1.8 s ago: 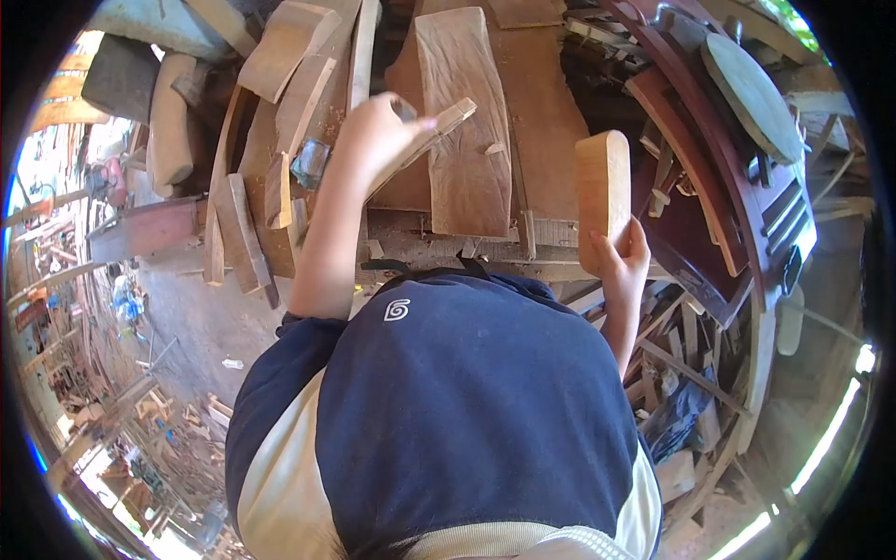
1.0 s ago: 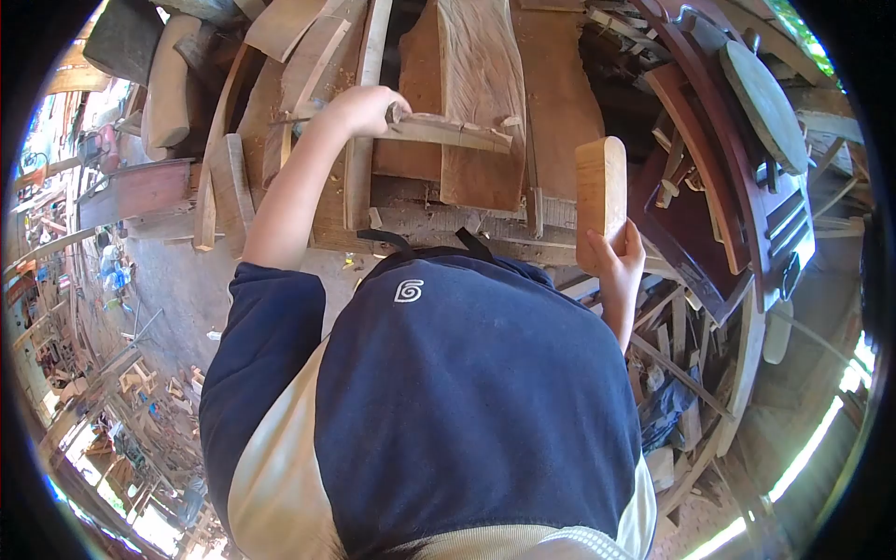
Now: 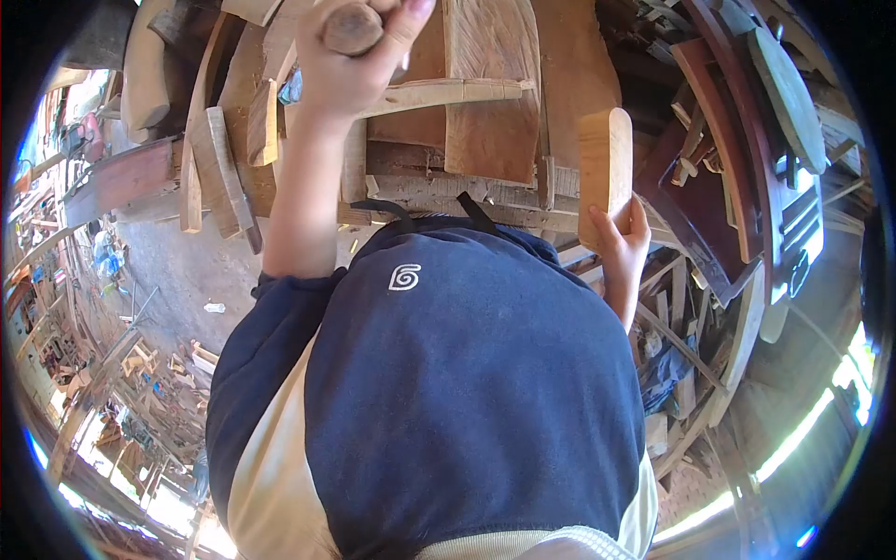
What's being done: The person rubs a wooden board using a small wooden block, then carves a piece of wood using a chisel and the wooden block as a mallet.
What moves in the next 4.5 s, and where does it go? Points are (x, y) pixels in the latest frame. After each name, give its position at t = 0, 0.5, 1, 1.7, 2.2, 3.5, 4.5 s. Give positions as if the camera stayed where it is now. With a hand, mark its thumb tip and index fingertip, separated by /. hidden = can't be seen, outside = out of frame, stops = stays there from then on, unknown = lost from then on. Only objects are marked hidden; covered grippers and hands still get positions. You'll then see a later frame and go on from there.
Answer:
rounded wooden block (mallet): (605, 175) (624, 190) (619, 188) (617, 188) (616, 186) (638, 151) (652, 44)
wooden-handled chisel: (358, 32) (469, 19) (512, 47) (504, 47) (508, 45) (570, 34) (578, 48)
left hand: (420, 22)/(397, 31) (534, 13)/(503, 32) (548, 47)/(522, 56) (520, 41)/(502, 50) (531, 40)/(510, 52) (608, 68)/(592, 70) (616, 81)/(613, 69)
right hand: (597, 208)/(617, 192) (611, 219)/(628, 206) (609, 218)/(626, 204) (607, 217)/(627, 203) (605, 216)/(622, 204) (626, 205)/(653, 172) (676, 153)/(728, 79)

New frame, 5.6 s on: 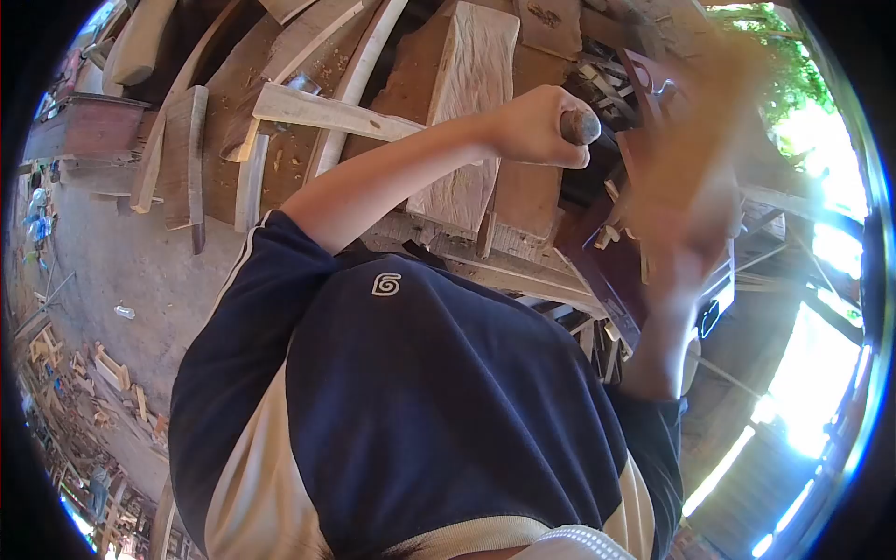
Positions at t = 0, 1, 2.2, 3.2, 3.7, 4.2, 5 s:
rounded wooden block (mallet): (693, 147) (728, 163) (607, 232) (724, 216) (766, 312) (602, 206) (645, 308)
wooden-handled chisel: (571, 127) (573, 134) (477, 129) (548, 141) (564, 160) (557, 172) (515, 197)
left hand: (578, 160)/(580, 153) (575, 161)/(573, 157) (474, 138)/(462, 135) (560, 168)/(547, 155) (568, 190)/(571, 176) (559, 198)/(559, 181) (546, 239)/(544, 218)
right hand: (635, 199)/(674, 160) (701, 233)/(715, 196) (595, 256)/(600, 255) (660, 276)/(701, 228) (641, 263)/(673, 215) (560, 267)/(618, 238) (585, 332)/(628, 286)

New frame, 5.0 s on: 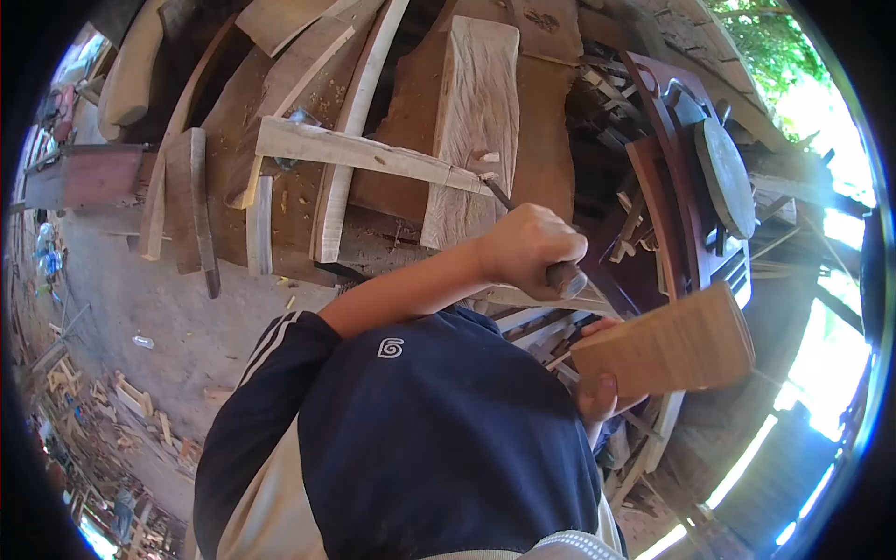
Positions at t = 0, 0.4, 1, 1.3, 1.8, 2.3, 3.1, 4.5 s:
rounded wooden block (mallet): (664, 347) (640, 311) (619, 290) (591, 257) (474, 202) (475, 192) (459, 245) (399, 205)
wooden-handled chisel: (532, 238) (510, 262) (517, 128) (469, 111) (501, 123) (544, 85) (485, 131) (445, 92)
tapered wooden strip (workpiece): (375, 155) (375, 155) (375, 155) (375, 155) (375, 155) (423, 167) (409, 160) (399, 158)
left hand: (565, 279)/(563, 259) (526, 324)/(532, 315) (547, 129)/(533, 134) (463, 68)/(458, 73) (518, 86)/(505, 96) (579, 69)/(562, 77) (493, 156)/(478, 144) (454, 112)/(453, 102)
right hand: (605, 376)/(647, 322) (606, 348)/(633, 317) (611, 312)/(609, 297) (571, 296)/(586, 279) (487, 249)/(495, 197) (477, 246)/(495, 192) (489, 280)/(496, 231) (423, 231)/(450, 184)

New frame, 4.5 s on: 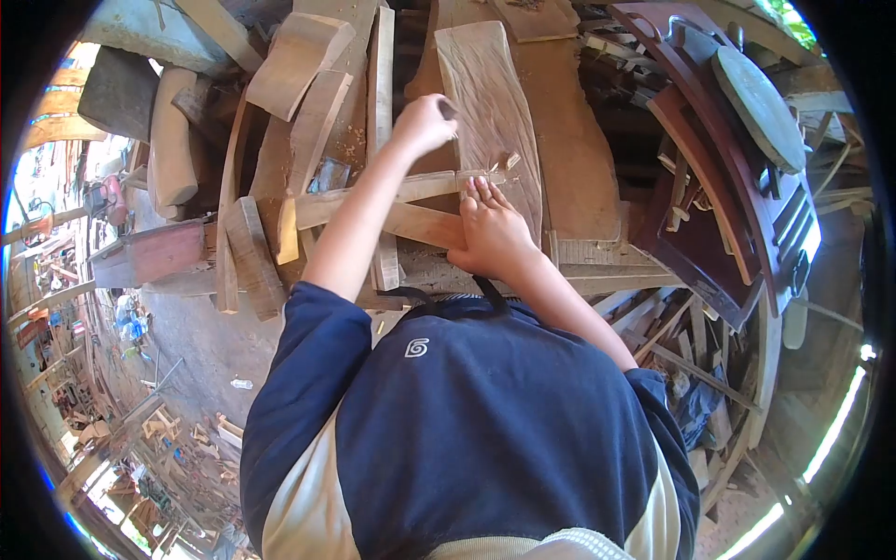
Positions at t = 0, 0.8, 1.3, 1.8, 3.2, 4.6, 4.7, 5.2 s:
rounded wooden block (mallet): (431, 227) (439, 234) (430, 233) (469, 264) (492, 282) (494, 281) (494, 277) (587, 162)
wooden-handled chisel: (447, 109) (487, 144) (344, 119) (407, 167) (443, 171) (460, 187) (470, 172) (473, 122)
tapered wooden strip (workpiece): (409, 189) (389, 211) (405, 198) (384, 206) stops
left hand: (460, 126)/(458, 116) (494, 156)/(480, 153) (394, 87)/(390, 119) (427, 124)/(423, 155) (500, 166)/(480, 187) (509, 185)/(481, 202) (517, 171)/(489, 191) (517, 99)/(497, 122)
right hand: (458, 246)/(475, 196) (460, 252)/(473, 195) (460, 254)/(476, 210) (502, 302)/(509, 259) (512, 321)/(522, 281) (513, 316)/(523, 284) (514, 315)/(525, 282) (612, 227)/(638, 187)

